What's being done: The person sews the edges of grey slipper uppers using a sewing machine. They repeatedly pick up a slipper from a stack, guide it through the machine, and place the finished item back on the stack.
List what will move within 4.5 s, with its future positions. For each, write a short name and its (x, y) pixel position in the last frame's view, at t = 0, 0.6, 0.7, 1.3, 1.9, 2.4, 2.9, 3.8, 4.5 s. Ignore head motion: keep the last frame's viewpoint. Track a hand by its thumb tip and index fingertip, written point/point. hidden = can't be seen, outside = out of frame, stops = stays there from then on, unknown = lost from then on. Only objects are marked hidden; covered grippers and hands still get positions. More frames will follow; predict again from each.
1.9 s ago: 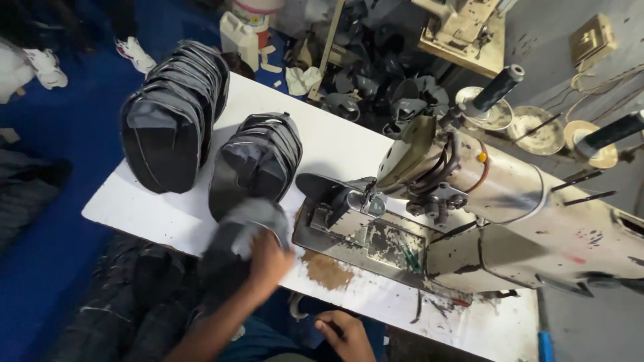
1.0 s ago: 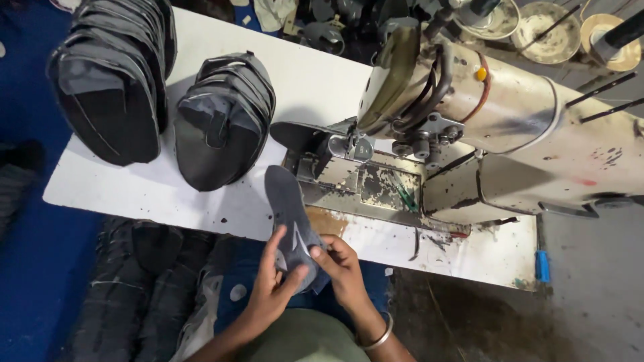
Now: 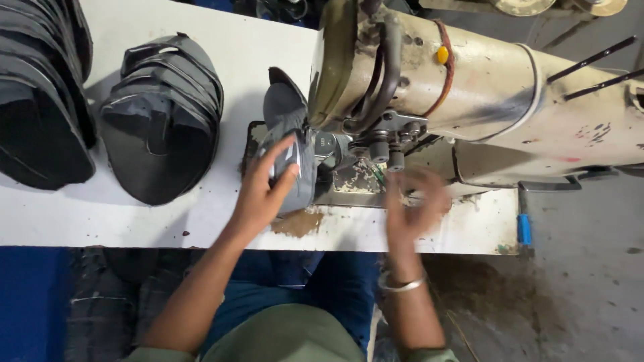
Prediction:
grey slipper upper: (289, 151) (289, 150) (291, 151) (289, 138) (290, 169) (289, 167) (296, 154) (284, 157) (280, 149)
left hand: (295, 167)/(290, 138) (295, 166)/(294, 134) (296, 165)/(293, 134) (297, 166)/(295, 137) (289, 207)/(289, 174) (288, 180)/(288, 143) (298, 151)/(297, 121) (288, 172)/(276, 134) (293, 172)/(275, 143)
right hand: (391, 179)/(410, 176) (484, 179)/(506, 181) (408, 176)/(430, 174) (364, 138)/(367, 126) (319, 176)/(311, 165) (310, 178)/(304, 157) (306, 185)/(302, 176) (301, 175)/(295, 167) (305, 166)/(294, 165)

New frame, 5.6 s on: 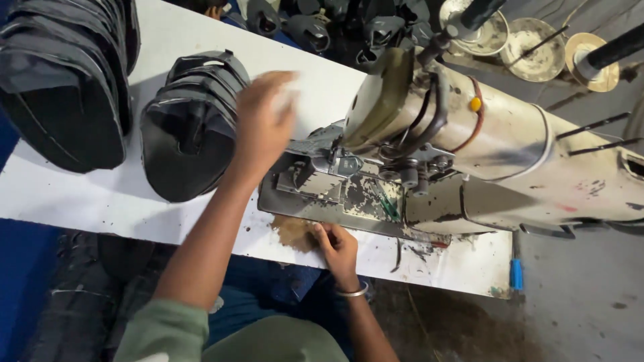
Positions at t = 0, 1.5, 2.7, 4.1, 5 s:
grey slipper upper: (186, 148) (174, 180) (273, 240) (321, 166) (313, 143)
left hand: (293, 103)/(292, 85) (241, 165)/(214, 160) (290, 298)/(274, 254) (322, 170)/(322, 146) (322, 165)/(323, 139)
right hand: (318, 226)/(320, 231) (319, 227)/(320, 231) (299, 265)/(296, 262) (508, 216)/(518, 223) (356, 149)/(368, 139)

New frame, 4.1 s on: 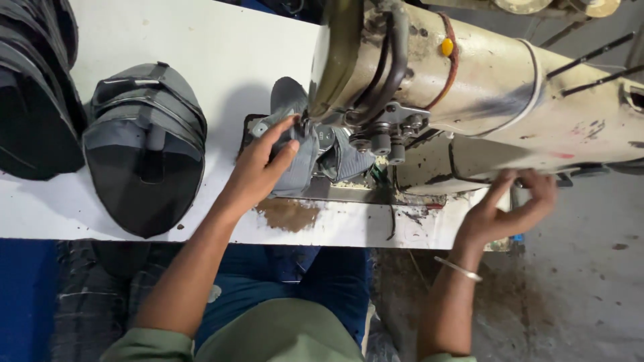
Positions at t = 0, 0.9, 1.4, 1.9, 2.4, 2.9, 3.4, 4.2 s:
grey slipper upper: (292, 141) (283, 117) (291, 127) (286, 151) (290, 141) (286, 127) (280, 126) (279, 132)
left hand: (297, 145)/(295, 117) (296, 139)/(294, 108) (290, 187)/(285, 158) (280, 172)/(274, 135) (288, 142)/(281, 103) (277, 136)/(268, 105) (292, 146)/(290, 117) (293, 146)/(280, 116)
right hand: (507, 171)/(518, 178) (338, 115)/(352, 104) (327, 162)/(307, 166) (303, 168)/(300, 148) (307, 158)/(299, 154) (295, 166)/(291, 161) (307, 151)/(299, 151) (309, 149)/(300, 145)

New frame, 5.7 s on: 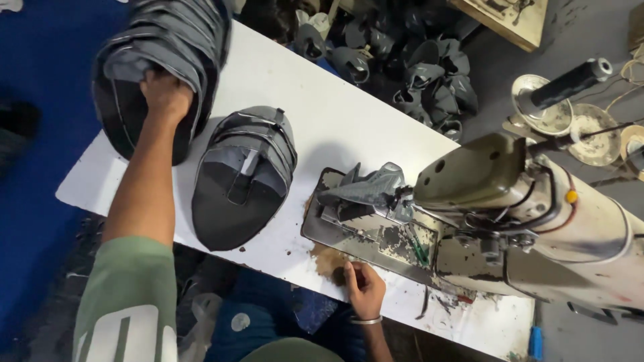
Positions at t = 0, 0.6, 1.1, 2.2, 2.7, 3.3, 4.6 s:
grey slipper upper: (238, 196) (238, 196) (269, 213) (315, 318) (329, 299) (337, 260) (390, 228)
tall stack of grey and black slipper uppers: (163, 70) (203, 107) stops
left hand: (187, 76)/(180, 64) (198, 126)/(194, 112) (311, 194)/(281, 165) (304, 350)/(312, 342) (310, 321)/(288, 282) (360, 317)/(371, 294) (369, 231)/(379, 205)
right hand: (348, 266)/(349, 268) (358, 263)/(358, 263) (359, 265)/(359, 265) (329, 334)/(330, 309) (336, 302)/(335, 290) (364, 282)/(364, 269) (499, 295)/(513, 300)

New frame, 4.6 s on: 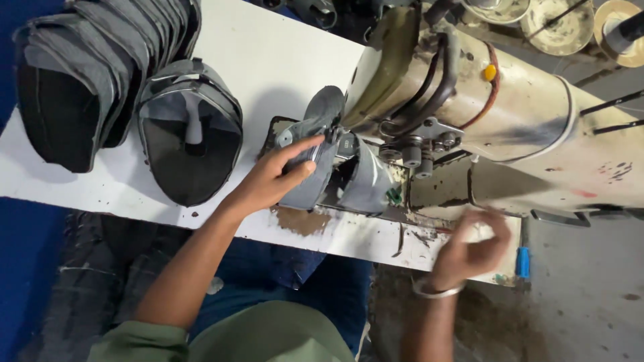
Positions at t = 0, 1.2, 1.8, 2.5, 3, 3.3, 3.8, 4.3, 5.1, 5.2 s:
grey slipper upper: (367, 181) (362, 166) (407, 14) hidden hidden hidden hidden hidden hidden hidden
grey slipper upper: (312, 151) (317, 147) (318, 137) (313, 160) (314, 153) (318, 147) (319, 141) (318, 140) (307, 136) (307, 133)
left hand: (313, 167)/(321, 139) (323, 173)/(329, 141) (320, 179)/(321, 147) (297, 195)/(300, 161) (304, 171)/(305, 133) (311, 157)/(309, 118) (311, 149)/(308, 110) (313, 147)/(310, 108) (316, 160)/(314, 126) (317, 150)/(315, 115)
right hand: (463, 208)/(476, 209) (356, 166)/(370, 138) (407, 142)/(403, 136) (324, 181)/(323, 157) (327, 172)/(323, 155) (325, 172)/(320, 164) (376, 119)/(366, 122) (330, 176)/(319, 170) (329, 164)/(319, 158) (324, 173)/(315, 162)

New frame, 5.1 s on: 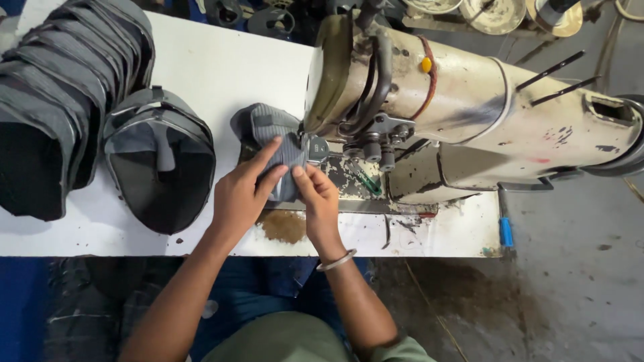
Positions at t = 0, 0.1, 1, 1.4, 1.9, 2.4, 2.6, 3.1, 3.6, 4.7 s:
grey slipper upper: (161, 171) (161, 171) (161, 171) (161, 171) (151, 181) (146, 187) (179, 233) (217, 272) (249, 245) (287, 162)
left hand: (286, 170)/(279, 138) (285, 160)/(278, 128) (287, 142)/(269, 114) (305, 111)/(309, 95) (214, 159)/(175, 149) (208, 170)/(182, 146) (239, 225)/(224, 206) (248, 290)/(249, 281) (268, 282)/(229, 246) (282, 194)/(283, 159)
right hand: (301, 172)/(291, 167) (297, 181)/(288, 172) (304, 188)/(295, 180) (295, 229)/(297, 227) (297, 231)/(300, 232) (297, 229)/(301, 230) (299, 228)/(302, 230) (270, 307)/(264, 272) (285, 261)/(288, 246) (318, 188)/(327, 180)

